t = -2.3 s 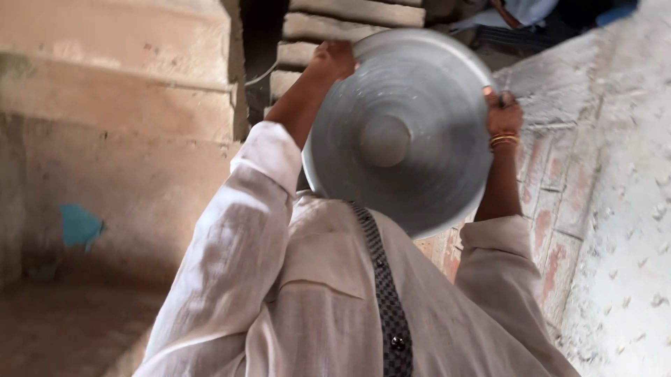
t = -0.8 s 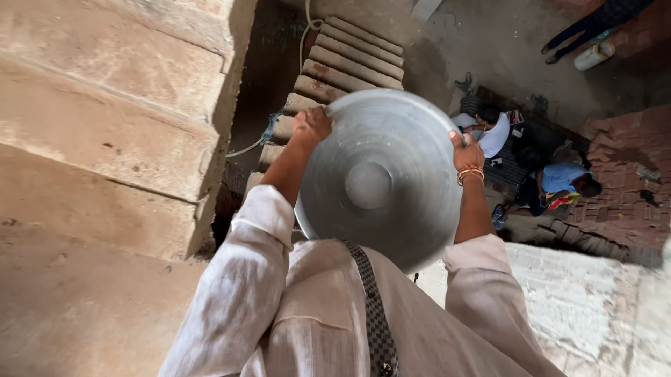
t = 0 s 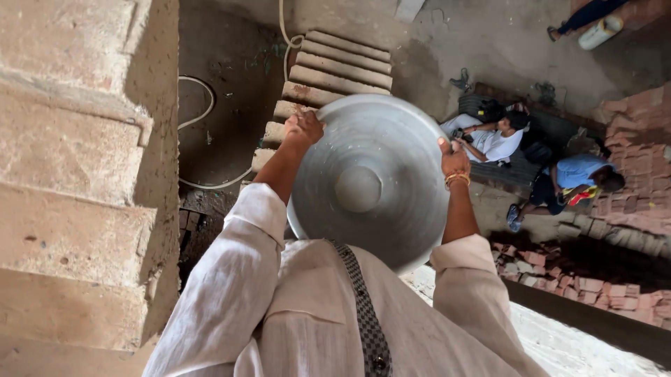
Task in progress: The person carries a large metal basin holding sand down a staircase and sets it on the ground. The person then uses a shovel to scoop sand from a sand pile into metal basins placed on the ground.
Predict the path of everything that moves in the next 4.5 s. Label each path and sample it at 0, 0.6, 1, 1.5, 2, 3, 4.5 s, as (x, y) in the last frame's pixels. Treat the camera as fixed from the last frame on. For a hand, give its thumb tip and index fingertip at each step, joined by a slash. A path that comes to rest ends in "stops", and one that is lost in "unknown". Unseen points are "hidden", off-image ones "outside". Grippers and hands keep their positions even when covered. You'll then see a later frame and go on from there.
large metal basin: (368, 182) (367, 140) (371, 129) (377, 110) (385, 103) (379, 51) (385, 33)
left hand: (325, 122)/(308, 113) (323, 95)/(307, 89) (328, 79)/(311, 75) (346, 61)/(333, 58) (363, 49)/(352, 44) (342, 19)/(329, 21) outside
right hand: (439, 137)/(454, 139) (429, 95)/(444, 98) (433, 81)/(444, 88) (437, 77)/(450, 83) (445, 78)/(456, 91) (423, 9)/(435, 14) (430, 11)/(437, 19)

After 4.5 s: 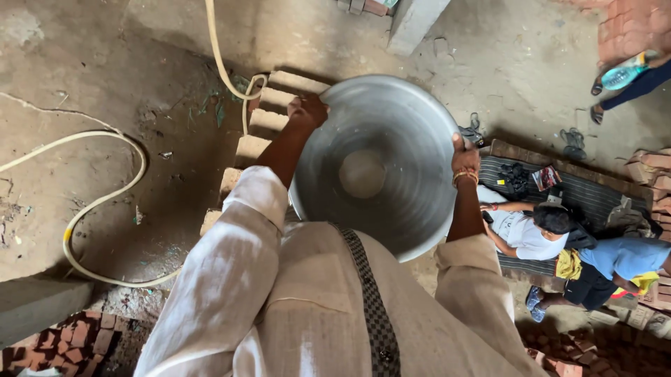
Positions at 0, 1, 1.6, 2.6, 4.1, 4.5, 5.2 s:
large metal basin: (372, 168) (334, 96) (358, 81) (360, 41) (360, 3) outside outside
left hand: (328, 107)/(311, 100) (280, 64)/(263, 66) (324, 37)/(314, 41) (322, 11)/(314, 16) outside outside outside
right hand: (454, 134)/(463, 142) (387, 38)/(396, 49) (411, 54)/(416, 65) (406, 9)/(412, 20) outside/(403, 0) outside outside

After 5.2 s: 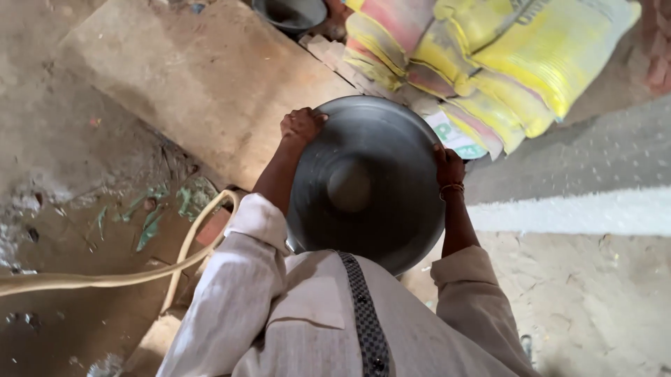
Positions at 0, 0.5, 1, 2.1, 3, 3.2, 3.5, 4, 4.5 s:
large metal basin: (363, 183) (354, 148) (367, 129) (254, 58) outside outside outside outside outside
left hand: (327, 116)/(310, 116) (313, 89)/(297, 91) (337, 74)/(323, 76) (185, 34)/(179, 47) outside/(15, 13) outside outside outside outside
right hand: (435, 143)/(438, 159) (418, 106)/(423, 120) (423, 97)/(426, 110) outside outside outside outside outside outside

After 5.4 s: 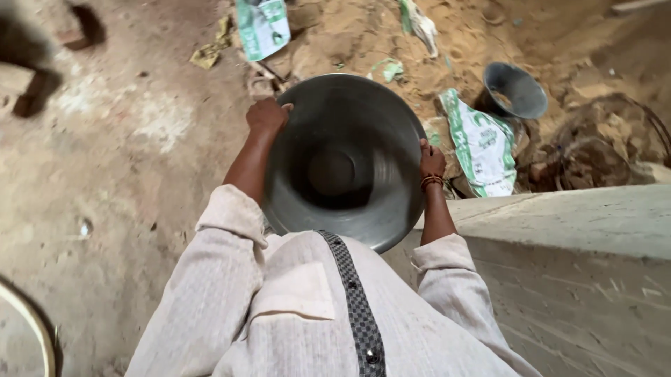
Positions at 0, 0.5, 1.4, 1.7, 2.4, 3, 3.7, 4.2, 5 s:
large metal basin: (343, 163) (390, 116) (376, 47) (382, 24) (456, 9) (491, 1) outside (525, 0) (525, 0)
left hand: (292, 106)/(271, 113) (374, 12)/(357, 12) outside outside outside outside outside outside outside
right hand: (422, 137)/(424, 152) (475, 87)/(467, 108) outside outside outside outside outside outside outside

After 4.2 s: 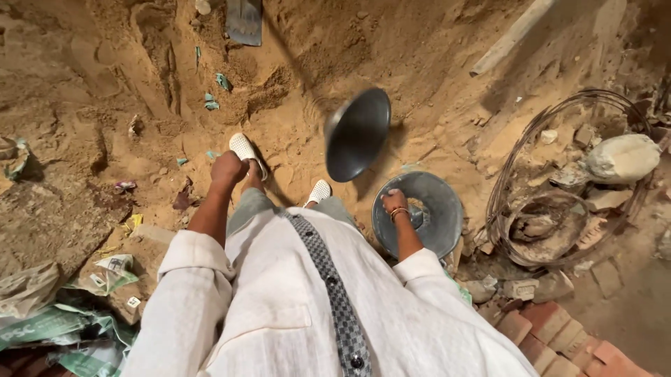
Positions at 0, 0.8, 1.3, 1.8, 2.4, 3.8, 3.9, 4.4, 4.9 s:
large metal basin: (356, 134) (356, 134) (356, 134) (361, 131) (342, 109) stops
wooden-handled shovel (hoe): (231, 13) (231, 13) (231, 13) (228, 28) (252, 28) (296, 6) (285, 8) (265, 46) (271, 63)
left hand: (249, 161)/(236, 163) (205, 58)/(201, 79) outside outside outside (229, 45)/(226, 46) (228, 36)/(230, 45) (231, 53)/(230, 63) (215, 39)/(217, 50)
right hand: (381, 194)/(388, 190) (342, 146)/(349, 145) (338, 144)/(340, 147) (355, 139)/(365, 149) (302, 80)/(300, 84) outside outside (216, 34)/(223, 36) (223, 46)/(238, 52)

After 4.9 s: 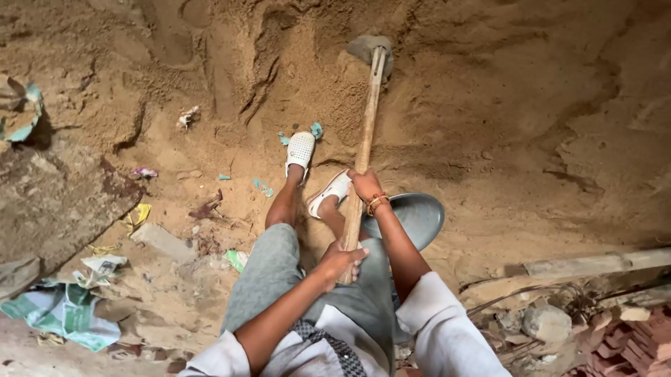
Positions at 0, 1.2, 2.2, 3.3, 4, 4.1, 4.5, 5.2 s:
wooden-handled shovel (hoe): (366, 141) (450, 241) (432, 271) (420, 170) (438, 138) (424, 148) (393, 150) (431, 181)
left hand: (368, 251)/(360, 249) (401, 312)/(394, 311) (307, 258)/(311, 245) (336, 248)/(330, 249) (392, 177)/(392, 181) (370, 206)/(371, 209) (340, 227)/(342, 227) (435, 239)/(432, 241)
right hand: (349, 169)/(357, 173) (463, 202)/(460, 207) (444, 256)/(438, 265) (384, 183)/(382, 190) (390, 148)/(386, 151) (377, 153)/(373, 158) (348, 160)/(348, 165) (414, 159)/(415, 164)

